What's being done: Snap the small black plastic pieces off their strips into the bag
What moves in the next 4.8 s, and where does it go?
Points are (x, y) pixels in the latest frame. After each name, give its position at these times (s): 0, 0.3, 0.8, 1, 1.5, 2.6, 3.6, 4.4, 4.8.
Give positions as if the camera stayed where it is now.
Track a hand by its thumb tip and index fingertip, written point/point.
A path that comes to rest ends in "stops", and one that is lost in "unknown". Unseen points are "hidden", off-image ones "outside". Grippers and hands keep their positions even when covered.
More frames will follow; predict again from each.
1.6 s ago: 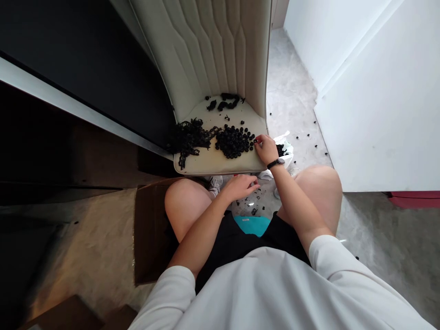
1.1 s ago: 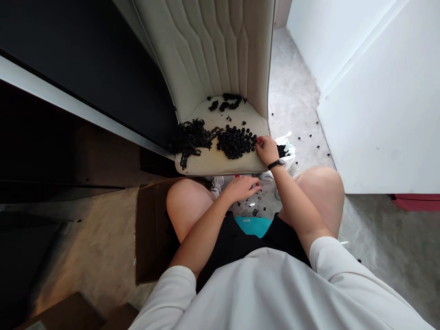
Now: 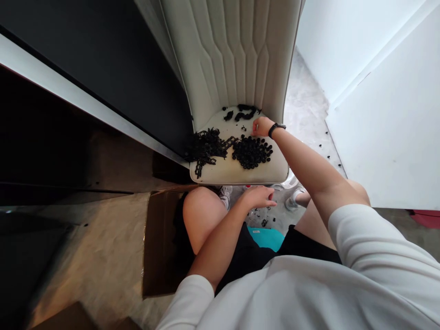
black plastic strip of round pieces: (246, 111) (246, 111) (246, 111) (246, 111) (246, 111) (249, 109) (275, 162) (260, 180) (262, 182)
left hand: (276, 205)/(269, 201) (276, 203)/(271, 199) (270, 211)/(266, 203) (268, 211)/(262, 205) (266, 216)/(248, 205) (245, 110)/(242, 109) (259, 83)/(280, 125) (197, 180)/(226, 173) (195, 180)/(219, 177)
right hand: (252, 135)/(254, 133) (252, 134)/(255, 135) (264, 134)/(263, 140) (271, 174)/(278, 183) (265, 204)/(268, 207) (264, 201)/(266, 200) (323, 193)/(290, 180) (307, 173)/(298, 180) (312, 174)/(309, 185)

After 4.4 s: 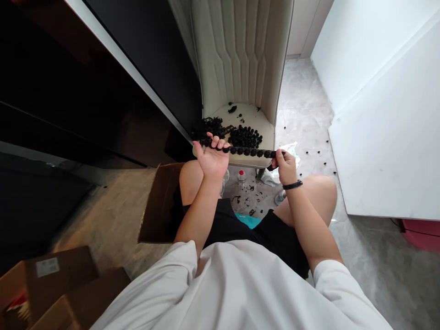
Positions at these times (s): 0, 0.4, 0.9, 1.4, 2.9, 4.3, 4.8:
black plastic strip of round pieces: (242, 151) (243, 153) (242, 156) (241, 157) (245, 158) (258, 174) (253, 172)
left hand: (193, 137)/(214, 135) (192, 138)/(209, 138) (189, 139)/(202, 143) (191, 141)/(205, 148) (203, 148)/(211, 152) (249, 176)/(250, 172) (259, 173)/(258, 179)
right hand: (277, 149)/(274, 159) (279, 149)/(280, 162) (279, 150)/(280, 162) (275, 152)/(277, 165) (281, 148)/(284, 164) (259, 165)/(268, 179) (254, 165)/(255, 181)

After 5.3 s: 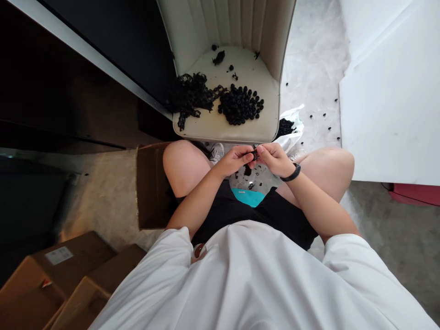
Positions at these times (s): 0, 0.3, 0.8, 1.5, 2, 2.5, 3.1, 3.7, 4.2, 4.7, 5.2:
black plastic strip of round pieces: (253, 156) (248, 151) (250, 155) (261, 148) (264, 148) (258, 157) (263, 158) (260, 161) (256, 161) (253, 164) (254, 170)
small black plastic piece: hidden hidden hidden (241, 157) (243, 147) (218, 123) (220, 113) hidden hidden hidden hidden
left hand: (254, 156)/(254, 162) (257, 149)/(251, 149) (256, 150)/(251, 163) (238, 152)/(240, 168) (247, 152)/(251, 141) (222, 123)/(222, 121) (221, 118)/(218, 112) (263, 169)/(262, 165) (261, 168)/(261, 168) (264, 167)/(257, 168) (258, 159)/(256, 166)
right hand: (258, 148)/(257, 163) (257, 144)/(264, 159) (255, 146)/(262, 160) (276, 137)/(275, 154) (272, 139)/(277, 157) (268, 145)/(274, 161) (267, 148)/(274, 161) (265, 151)/(273, 164) (271, 152)/(259, 161) (254, 160)/(262, 168) (255, 156)/(259, 165)

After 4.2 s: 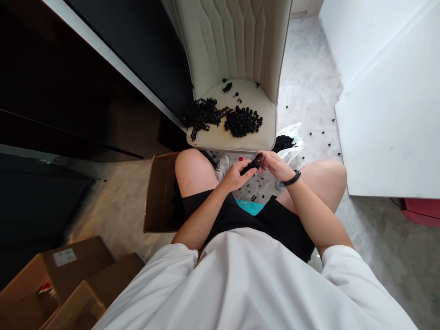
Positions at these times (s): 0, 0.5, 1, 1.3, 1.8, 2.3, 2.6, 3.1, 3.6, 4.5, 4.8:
small black plastic piece: hidden hidden hidden hidden hidden (234, 163) (230, 142) (225, 134) (228, 132) hidden hidden
left hand: (257, 169)/(259, 171) (260, 169)/(255, 172) (255, 161)/(254, 170) (253, 163)/(252, 169) (256, 161)/(246, 173) (234, 158)/(236, 171) (230, 139)/(233, 140) (226, 135)/(227, 131) (224, 133)/(221, 128) (252, 171)/(251, 173) (254, 171)/(255, 172)
right hand: (264, 155)/(257, 165) (251, 161)/(259, 170) (251, 157)/(256, 167) (253, 156)/(257, 169) (251, 157)/(258, 169) (264, 149)/(265, 160) (264, 151)/(269, 164) (257, 154)/(264, 167) (254, 156)/(260, 168) (261, 154)/(254, 165) (252, 161)/(255, 168)

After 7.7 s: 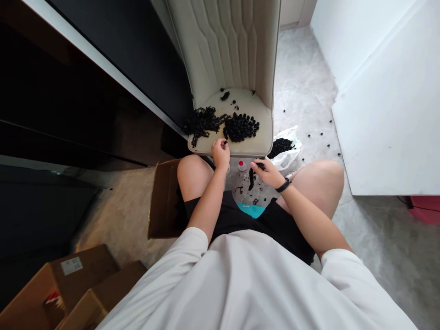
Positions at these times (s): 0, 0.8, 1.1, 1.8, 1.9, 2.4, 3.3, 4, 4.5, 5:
black plastic strip of round pieces: (253, 172) (250, 173) (250, 173) (250, 170) (248, 172) (243, 171) (243, 174) (244, 168) (247, 174) (245, 170)
left hand: (226, 145)/(227, 141) (227, 144)/(222, 138) (227, 144)/(221, 138) (249, 179)/(249, 178) (245, 175)/(246, 176) (246, 171)/(244, 172) (249, 167)/(248, 178) (248, 166)/(242, 174) (249, 167)/(245, 181) (234, 170)/(239, 178)
right hand: (249, 163)/(259, 172) (244, 168)/(254, 174) (242, 174)/(253, 176) (250, 161)/(255, 171) (251, 159)/(254, 168) (261, 153)/(254, 144) (244, 165)/(251, 176) (247, 163)/(254, 176) (246, 166)/(254, 176) (251, 162)/(259, 172)

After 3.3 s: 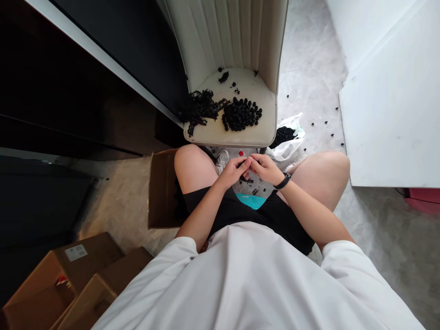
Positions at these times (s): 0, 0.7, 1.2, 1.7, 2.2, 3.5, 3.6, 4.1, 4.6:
black plastic strip of round pieces: (245, 167) (246, 161) (248, 167) (247, 163) (259, 163) (258, 164) (257, 165) (269, 160) (251, 173)
small black plastic piece: hidden hidden hidden hidden (243, 159) hidden hidden (238, 157) (245, 133)
left hand: (252, 160)/(249, 170) (251, 159)/(243, 166) (251, 159)/(246, 174) (235, 163)/(239, 171) (242, 158)/(247, 162) (251, 168)/(251, 166) (253, 169)/(247, 170) (238, 157)/(240, 154) (245, 137)/(248, 133)
right hand: (246, 158)/(253, 169) (249, 155)/(256, 168) (248, 159)/(256, 169) (254, 154)/(262, 165) (265, 151)/(271, 164) (250, 160)/(257, 170) (249, 161)/(256, 171) (259, 157)/(254, 164) (241, 173)/(252, 177)

